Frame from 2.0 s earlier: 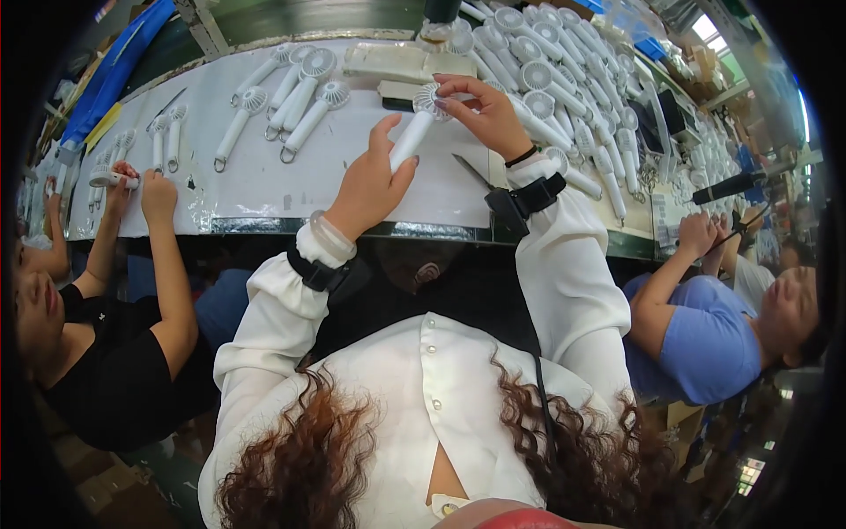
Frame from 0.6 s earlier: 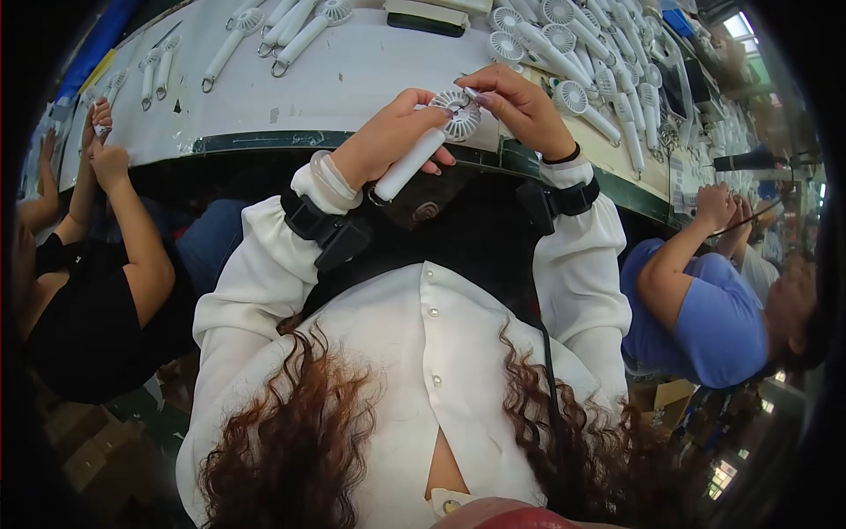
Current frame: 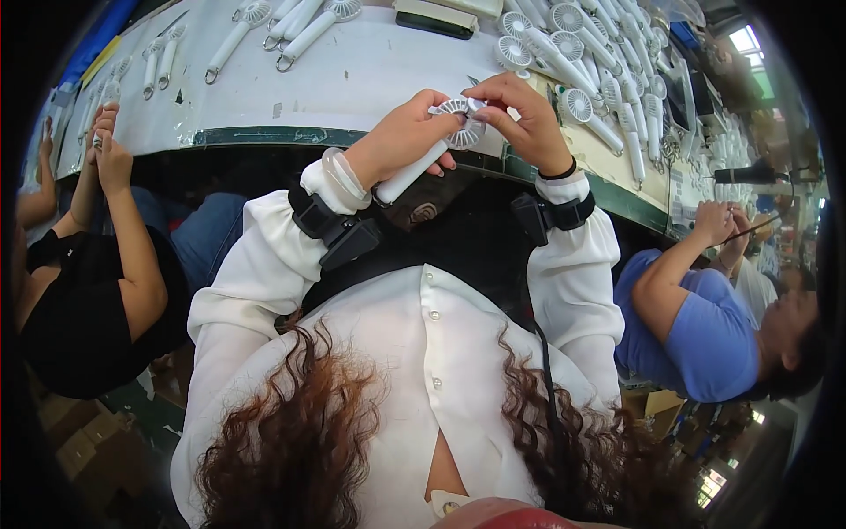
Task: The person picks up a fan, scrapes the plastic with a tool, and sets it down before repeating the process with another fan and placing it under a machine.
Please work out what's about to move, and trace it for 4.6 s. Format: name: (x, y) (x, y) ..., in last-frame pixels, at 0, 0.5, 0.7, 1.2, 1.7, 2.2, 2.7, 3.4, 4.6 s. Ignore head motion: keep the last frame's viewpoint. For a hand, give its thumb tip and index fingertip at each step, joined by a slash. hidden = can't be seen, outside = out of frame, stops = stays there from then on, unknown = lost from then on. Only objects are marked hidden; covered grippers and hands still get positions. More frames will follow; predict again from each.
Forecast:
white handheld mini fan: (424, 152) (424, 154) (424, 153) (426, 154) (427, 152) (425, 151) (423, 152) (416, 153) (403, 129)
left hand: (464, 117)/(460, 113) (458, 115)/(453, 113) (456, 115)/(452, 118) (451, 114)/(454, 113) (450, 114)/(454, 109) (447, 120)/(450, 103) (447, 122)/(444, 102) (442, 120)/(439, 106) (420, 99)/(416, 82)
right hand: (483, 112)/(471, 96) (474, 114)/(459, 98) (476, 112)/(460, 98) (473, 118)/(457, 101) (472, 119)/(459, 98) (471, 123)/(462, 106) (468, 123)/(459, 105) (455, 134)/(453, 111) (443, 89)/(433, 65)

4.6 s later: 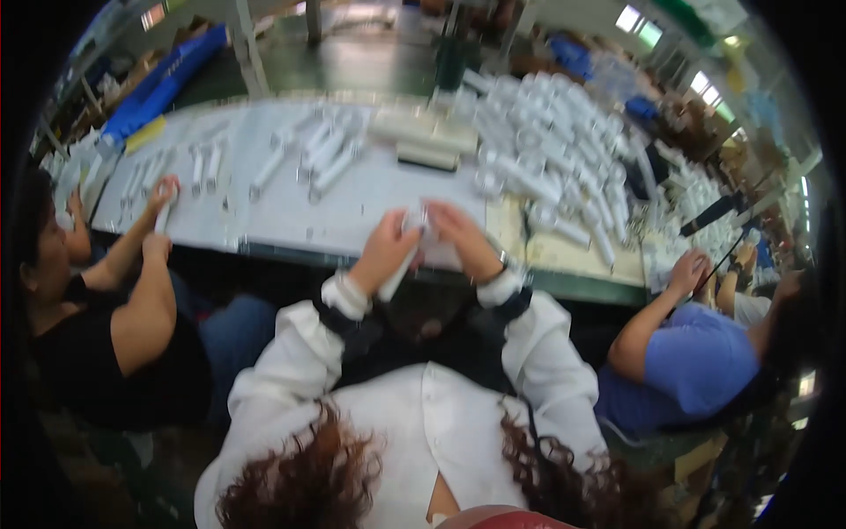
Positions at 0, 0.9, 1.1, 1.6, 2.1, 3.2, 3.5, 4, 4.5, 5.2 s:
white handheld mini fan: (404, 254) (405, 241) (418, 224) (414, 208) (437, 229) (443, 239) (447, 208) (435, 163) (424, 154) (425, 149)
left hand: (417, 229)/(413, 216) (417, 223)/(412, 204) (414, 225)/(407, 204) (417, 229)/(410, 212) (444, 218)/(441, 221) (454, 230)/(440, 233) (443, 237)/(432, 202) (436, 182)/(431, 156) (427, 169)/(421, 146) (425, 163)/(422, 143)
right hand: (433, 220)/(425, 201) (418, 211)/(412, 193) (433, 192)/(431, 174) (431, 175)/(425, 168) (457, 196)/(447, 183) (459, 212)/(451, 200) (464, 174)/(461, 164) (446, 140)/(459, 133) (446, 142)/(441, 132) (451, 143)/(442, 127)

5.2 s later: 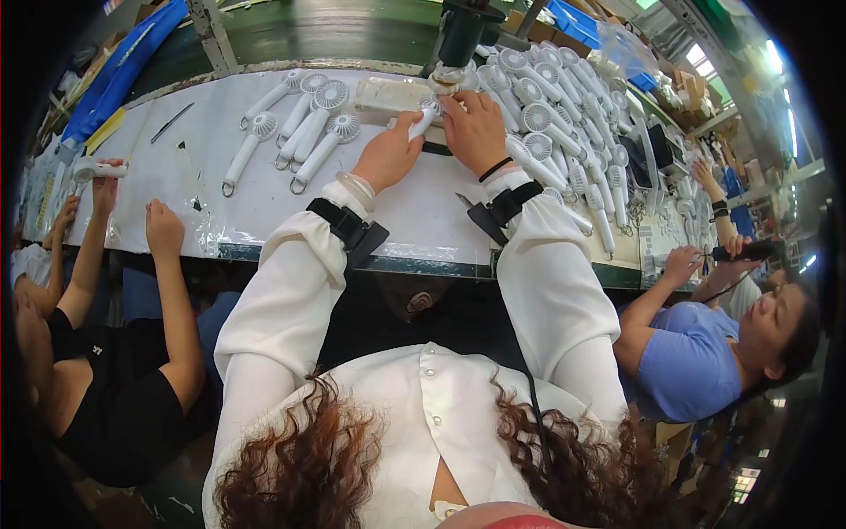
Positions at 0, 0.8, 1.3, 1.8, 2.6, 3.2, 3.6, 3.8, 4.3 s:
white handheld mini fan: (420, 123) (426, 151) (442, 248) (450, 259) (450, 266) (445, 261) (438, 253) (441, 263) (436, 261)
left hand: (421, 139)/(417, 116) (424, 178)/(417, 145) (447, 213)/(464, 219) (470, 225)/(478, 235) (470, 233)/(477, 240) (461, 227)/(467, 225) (449, 218)/(452, 212) (457, 229)/(460, 222) (452, 232)/(460, 225)
right hand: (451, 117)/(442, 100) (455, 140)/(464, 111) (466, 226)/(467, 179) (491, 236)/(482, 215) (496, 236)/(483, 217) (496, 229)/(489, 216) (493, 226)/(486, 215) (488, 223)/(481, 210) (479, 232)/(474, 213)

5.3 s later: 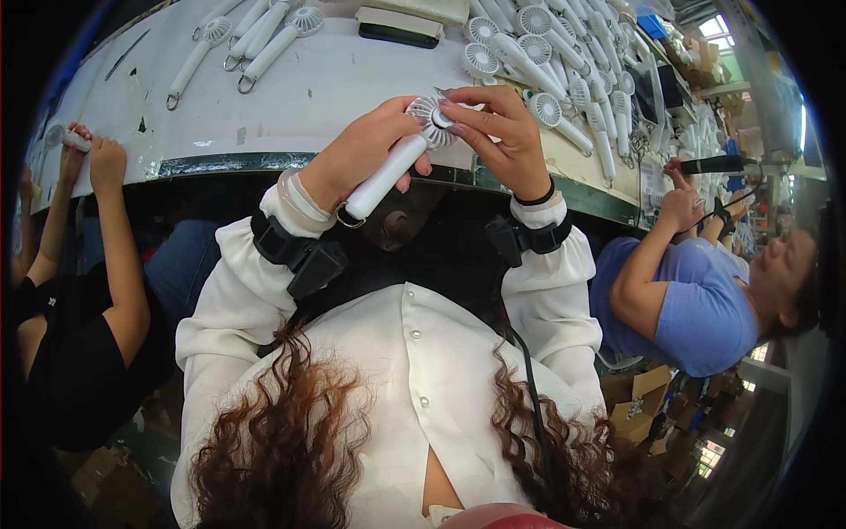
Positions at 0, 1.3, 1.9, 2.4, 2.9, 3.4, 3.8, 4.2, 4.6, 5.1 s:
white handheld mini fan: (399, 157) (391, 159) (386, 161) (388, 159) (385, 156) (388, 149) (386, 149) (385, 143) (383, 142) (414, 64)
left hand: (415, 119)/(433, 113) (407, 121)/(420, 116) (404, 123)/(411, 114) (414, 126)/(411, 109) (405, 122)/(410, 106) (404, 124)/(408, 103) (404, 124)/(410, 102) (402, 122)/(405, 99) (403, 110)/(398, 85) (417, 90)/(398, 81)
right hand: (457, 129)/(444, 108) (454, 139)/(434, 115) (449, 143)/(427, 117) (451, 147)/(429, 122) (446, 147)/(424, 121) (429, 110)/(421, 81) (423, 112)/(411, 88) unknown

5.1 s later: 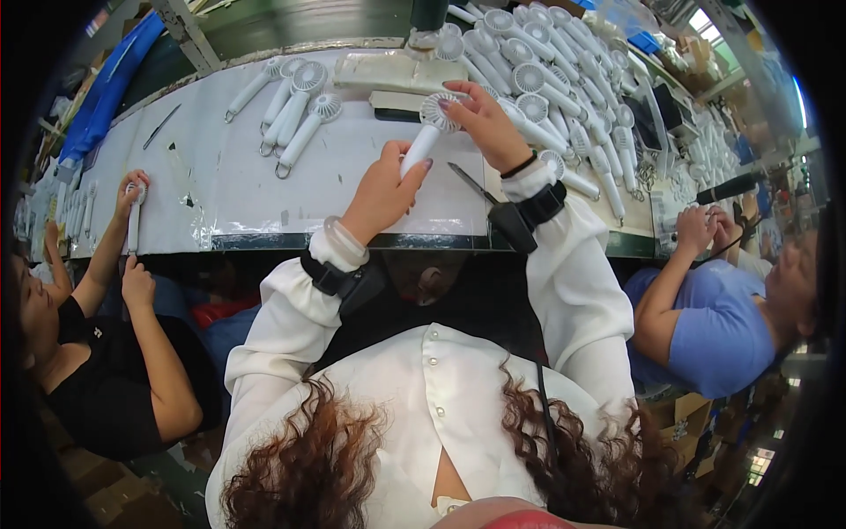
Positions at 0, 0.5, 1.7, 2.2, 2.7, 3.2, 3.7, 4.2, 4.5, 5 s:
white handheld mini fan: (424, 142) (408, 102) (406, 105) (404, 110) (410, 141) (413, 200) (423, 202) stops
left hand: (429, 167)/(414, 157) (413, 111)/(406, 118) (408, 118)/(399, 126) (412, 121)/(401, 130) (412, 119)/(422, 126) (419, 166)/(431, 174) (423, 173)/(441, 189) (423, 174)/(442, 191) (427, 174)/(445, 189) (424, 175)/(437, 174)
right hand: (443, 106)/(441, 90) (428, 75)/(433, 70) (461, 80)/(457, 71) (437, 92)/(420, 75) (443, 106)/(428, 93) (461, 165)/(445, 153) (473, 163)/(460, 153) stops

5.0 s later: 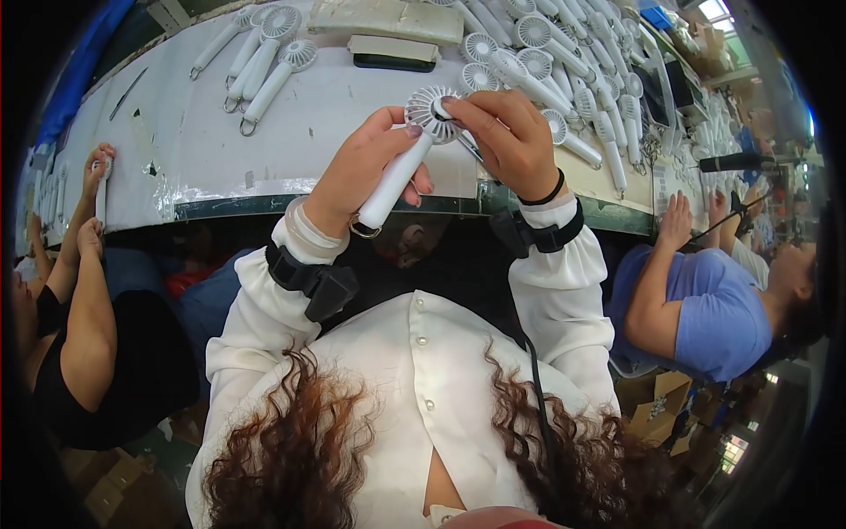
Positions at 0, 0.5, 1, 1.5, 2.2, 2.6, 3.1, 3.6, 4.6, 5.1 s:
white handheld mini fan: (404, 160) (405, 159) (400, 162) (400, 161) (398, 157) (406, 146) (417, 139) (421, 134) (419, 127) (420, 124)
left hand: (410, 125)/(426, 125) (410, 125)/(425, 125) (412, 123)/(421, 125) (420, 120)/(416, 126) (418, 125)/(406, 124) (417, 135)/(408, 123) (421, 136)/(408, 116) (416, 132)/(410, 113) (419, 117)/(413, 109) (417, 119)/(410, 102)
right hand: (469, 119)/(453, 104) (471, 122)/(448, 106) (472, 128)/(439, 112) (470, 132)/(438, 116) (464, 135)/(432, 120) (446, 128)/(443, 108) (436, 133)/(450, 95) (432, 138)/(449, 98) (433, 117)/(444, 87) (433, 124)/(443, 75)

